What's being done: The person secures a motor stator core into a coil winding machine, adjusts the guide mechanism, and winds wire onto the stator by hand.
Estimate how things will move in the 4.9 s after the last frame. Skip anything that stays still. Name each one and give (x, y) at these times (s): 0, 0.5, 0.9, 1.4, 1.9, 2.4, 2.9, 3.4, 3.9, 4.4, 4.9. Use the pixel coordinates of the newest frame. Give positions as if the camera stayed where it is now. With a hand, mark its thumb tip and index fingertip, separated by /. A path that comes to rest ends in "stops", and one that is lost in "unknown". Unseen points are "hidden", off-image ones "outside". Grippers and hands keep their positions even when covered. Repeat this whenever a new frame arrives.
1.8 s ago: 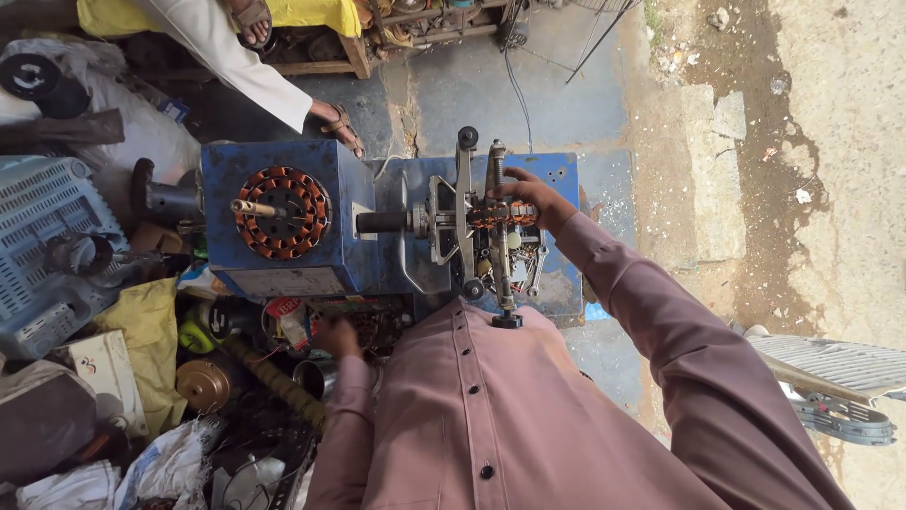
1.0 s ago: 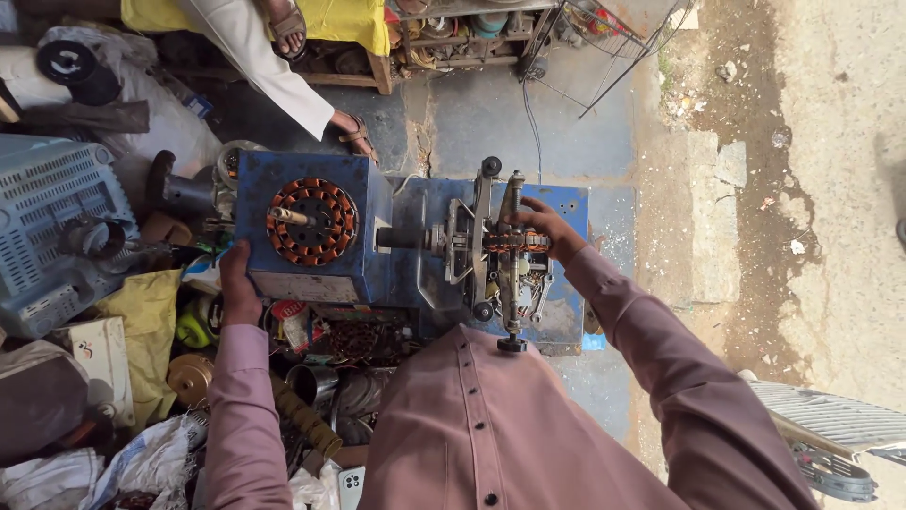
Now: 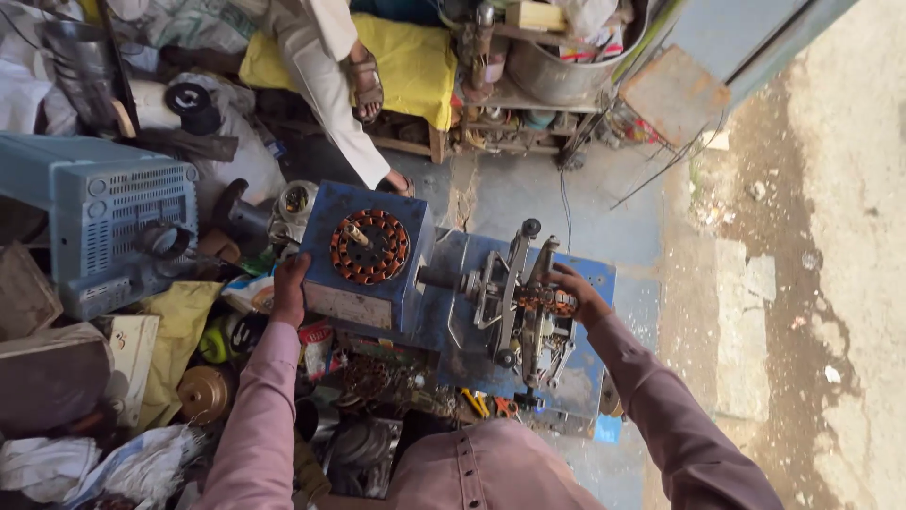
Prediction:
left hand: (304, 255)/(314, 258) (300, 252)/(309, 251) (301, 255)/(310, 254) (302, 257)/(314, 256) (300, 258)/(309, 257) (301, 256)/(310, 254) (298, 255)/(306, 253) (298, 254)/(297, 250) (297, 249)/(304, 247) (299, 251)/(306, 249) (300, 249)/(310, 252)

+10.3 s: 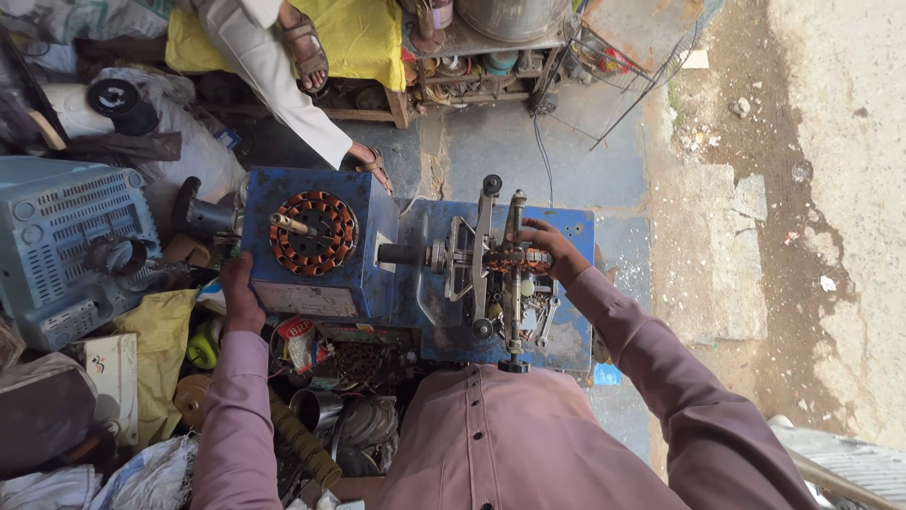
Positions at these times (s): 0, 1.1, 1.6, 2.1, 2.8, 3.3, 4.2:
left hand: (245, 257)/(255, 254) (250, 252)/(260, 251) (252, 252)/(263, 250) (249, 250)/(263, 245) (249, 253)/(260, 246) (250, 260)/(259, 255) (223, 287)/(191, 295)
right hand: (514, 238)/(517, 221) (512, 238)/(515, 223) (512, 239)/(516, 225) (512, 237)/(518, 222) (517, 239)/(515, 224) (512, 248)/(517, 230) (507, 287)/(546, 256)

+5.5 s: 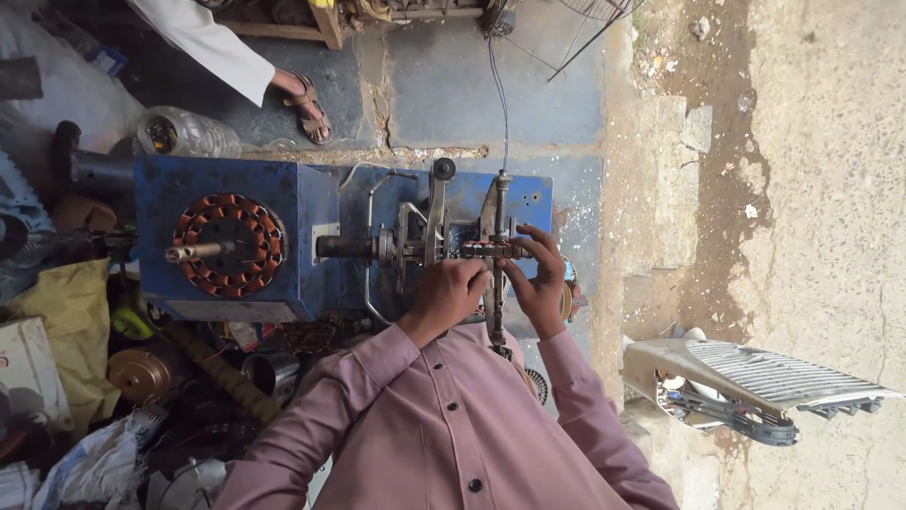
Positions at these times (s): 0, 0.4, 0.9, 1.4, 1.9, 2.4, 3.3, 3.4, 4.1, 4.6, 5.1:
copper-wound stator core: (497, 248) (492, 248) (500, 252) (500, 252) (494, 251) (506, 233) (475, 250) (474, 249) (495, 243) (477, 252) (484, 248)
left hand: (488, 274)/(478, 276) (487, 283)/(483, 285) (461, 262)/(453, 269) (474, 240)/(475, 237) (469, 214)/(465, 219) (465, 195)/(467, 204) (470, 198)/(471, 200) (475, 201)/(472, 201) (444, 275)/(438, 246) (105, 276)/(115, 252) (133, 299)/(102, 311)
right hand: (497, 262)/(512, 236) (497, 258)/(497, 235) (476, 300)/(480, 275) (407, 354)/(401, 322) (534, 257)/(515, 247) (507, 240)/(517, 229) (478, 254)/(472, 250) (476, 252)/(471, 249) (519, 198)/(500, 197) (477, 212)/(465, 213) (470, 225)/(489, 196)

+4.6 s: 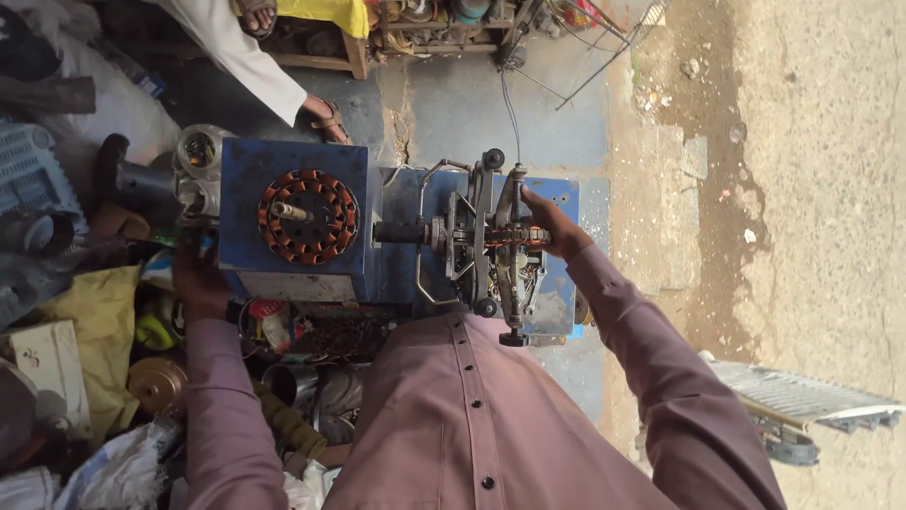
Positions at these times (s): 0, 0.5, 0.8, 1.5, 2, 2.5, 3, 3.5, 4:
copper-wound stator core: (517, 235) (521, 234) (521, 231) (517, 229) (519, 219) (516, 225) (523, 219) (525, 213) (522, 202)
left hand: (170, 243)/(178, 224) (187, 274)/(155, 286) (348, 310)/(339, 310) (363, 312)/(365, 312) (214, 235)/(224, 221) (232, 224)/(242, 219) (250, 225)/(252, 216) (249, 218)/(263, 208) (238, 206)/(262, 201)
right hand: (524, 188)/(506, 198) (513, 205)/(525, 184) (514, 210)/(518, 185) (517, 212)/(519, 187) (520, 204)/(518, 181) (518, 224)/(506, 202) (521, 206)/(511, 192) (520, 192)/(509, 182) (511, 180)/(514, 168)

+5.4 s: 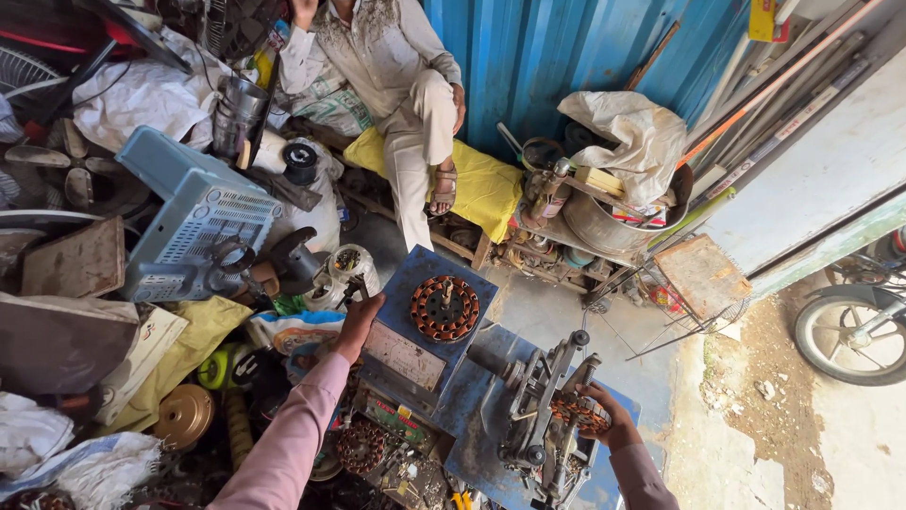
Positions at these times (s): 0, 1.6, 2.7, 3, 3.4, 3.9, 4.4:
copper-wound stator core: (579, 412) (564, 406) (562, 422) stops
left hand: (381, 296)/(387, 298) (360, 291)/(363, 290) (356, 298)/(362, 299) (358, 298)/(364, 299) (357, 298)/(361, 299) (349, 301)/(347, 298) (347, 299)/(344, 297)
right hand: (580, 382)/(582, 375) (569, 395)/(572, 381) (570, 400)/(573, 387) stops

